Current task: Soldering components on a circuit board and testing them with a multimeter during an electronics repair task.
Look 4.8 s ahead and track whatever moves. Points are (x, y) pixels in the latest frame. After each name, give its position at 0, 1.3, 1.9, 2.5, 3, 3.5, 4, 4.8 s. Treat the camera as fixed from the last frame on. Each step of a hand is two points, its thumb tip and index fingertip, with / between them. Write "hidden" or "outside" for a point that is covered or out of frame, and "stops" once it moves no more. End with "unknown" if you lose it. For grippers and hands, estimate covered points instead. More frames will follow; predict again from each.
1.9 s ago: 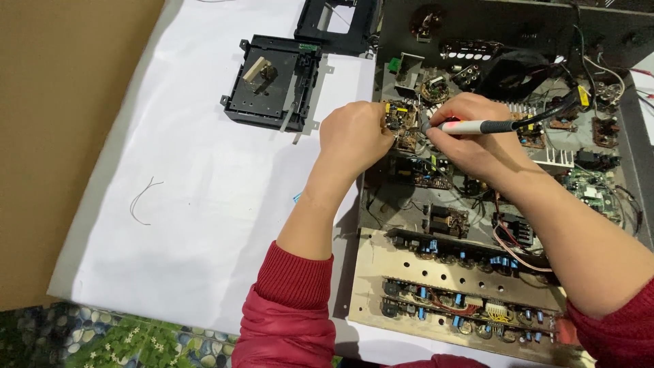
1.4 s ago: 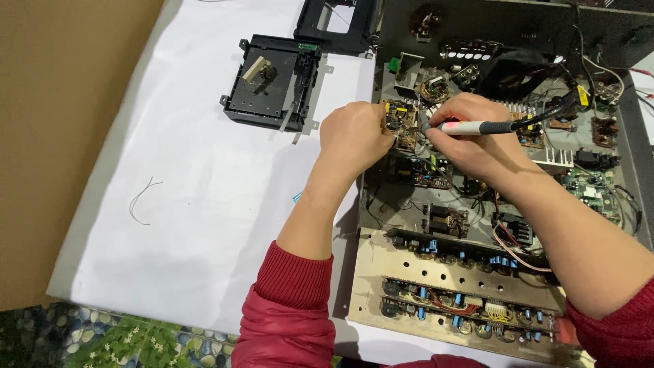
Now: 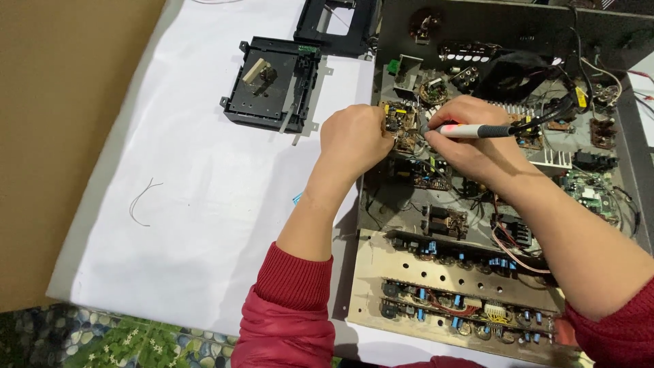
white and gray soldering iron: (463, 131) (475, 124) (467, 127) (467, 127) (467, 128) (468, 128) (467, 129) (481, 124)
left hand: (381, 140)/(375, 133) (372, 134)/(367, 132) (376, 139)/(373, 133) (375, 139)/(372, 136) (376, 142)/(373, 138) (375, 141)/(373, 136) (377, 141)/(373, 137) (365, 132)/(364, 139)

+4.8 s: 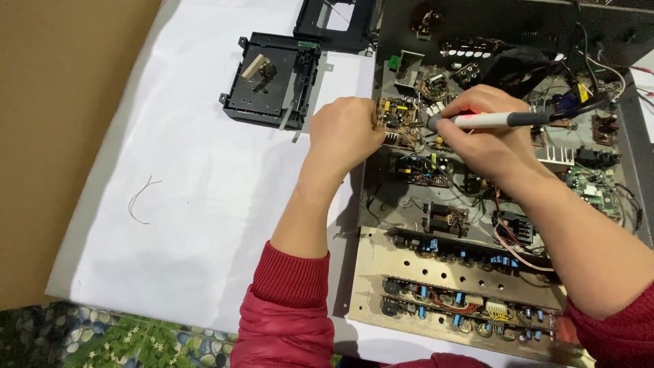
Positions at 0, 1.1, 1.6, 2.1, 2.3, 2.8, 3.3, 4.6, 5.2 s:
white and gray soldering iron: (482, 121) (467, 124) (467, 125) (465, 127) (464, 127) (463, 129) (463, 130) (467, 125) (467, 125)
left hand: (365, 129)/(363, 136) (371, 133)/(368, 131) (373, 135)/(369, 129) (373, 136)/(371, 130) (372, 138)/(372, 131) (373, 137)/(373, 130) (369, 139)/(369, 138) (365, 138)/(362, 138) (375, 133)/(375, 128)
right hand: (438, 119)/(440, 128) (428, 125)/(430, 121) (425, 126)/(429, 122) (425, 127)/(427, 124) (425, 127)/(427, 124) (425, 128)/(426, 125) (424, 128)/(426, 127) (426, 125)/(430, 123) (430, 124)/(434, 123)

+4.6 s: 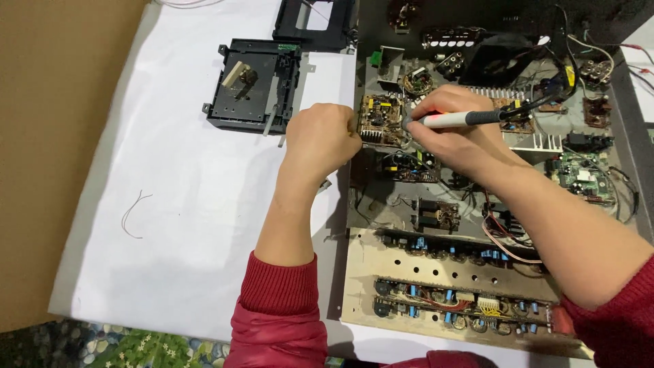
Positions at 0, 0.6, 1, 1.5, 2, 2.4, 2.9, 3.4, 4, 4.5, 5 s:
white and gray soldering iron: (448, 120) (447, 120) (449, 118) (448, 118) (450, 117) (449, 117) (449, 118) (448, 119) (446, 121) (466, 103) (457, 110)
left hand: (347, 138)/(345, 139) (356, 134)/(356, 128) (345, 129)/(348, 124) (348, 131)/(353, 124) (346, 130)/(351, 123) (344, 131)/(351, 123) (345, 131)/(350, 123) (346, 132)/(349, 125) (343, 131)/(349, 124) (345, 132)/(348, 138) (346, 133)/(345, 140)
right hand: (406, 122)/(410, 120) (410, 120)/(413, 120) (410, 121)/(414, 119) (411, 121)/(414, 119) (413, 119)/(414, 117) (412, 121)/(414, 117) (411, 122)/(413, 117) (410, 122)/(413, 119) (410, 123)/(411, 120) (429, 107)/(432, 114) (423, 115)/(425, 122)

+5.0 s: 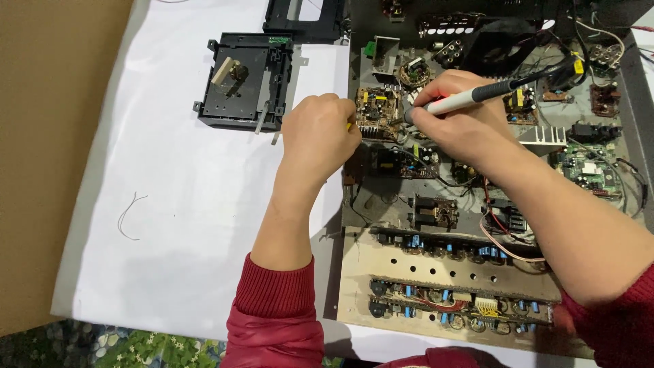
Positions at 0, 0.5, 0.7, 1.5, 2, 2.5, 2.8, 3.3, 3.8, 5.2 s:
left hand: (337, 129)/(336, 136) (337, 131)/(335, 137) (336, 131)/(336, 137) (334, 132)/(336, 137) (344, 137)/(348, 127) (341, 138)/(346, 128) (341, 134)/(347, 125) (343, 136)/(349, 124) (343, 137)/(348, 128) (334, 134)/(338, 139)

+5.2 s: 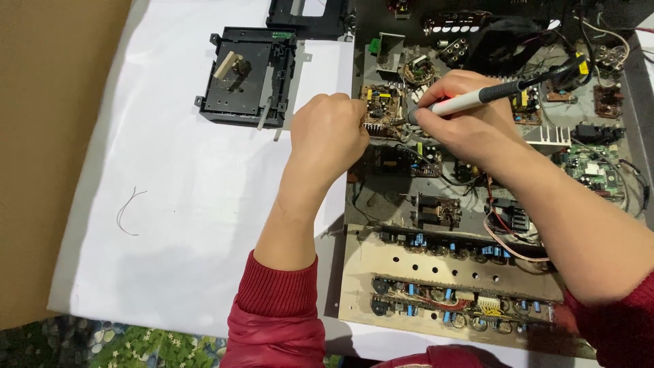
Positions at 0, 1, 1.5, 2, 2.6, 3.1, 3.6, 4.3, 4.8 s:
left hand: (338, 131)/(342, 136) (338, 131)/(342, 137) (350, 135)/(354, 126) stops

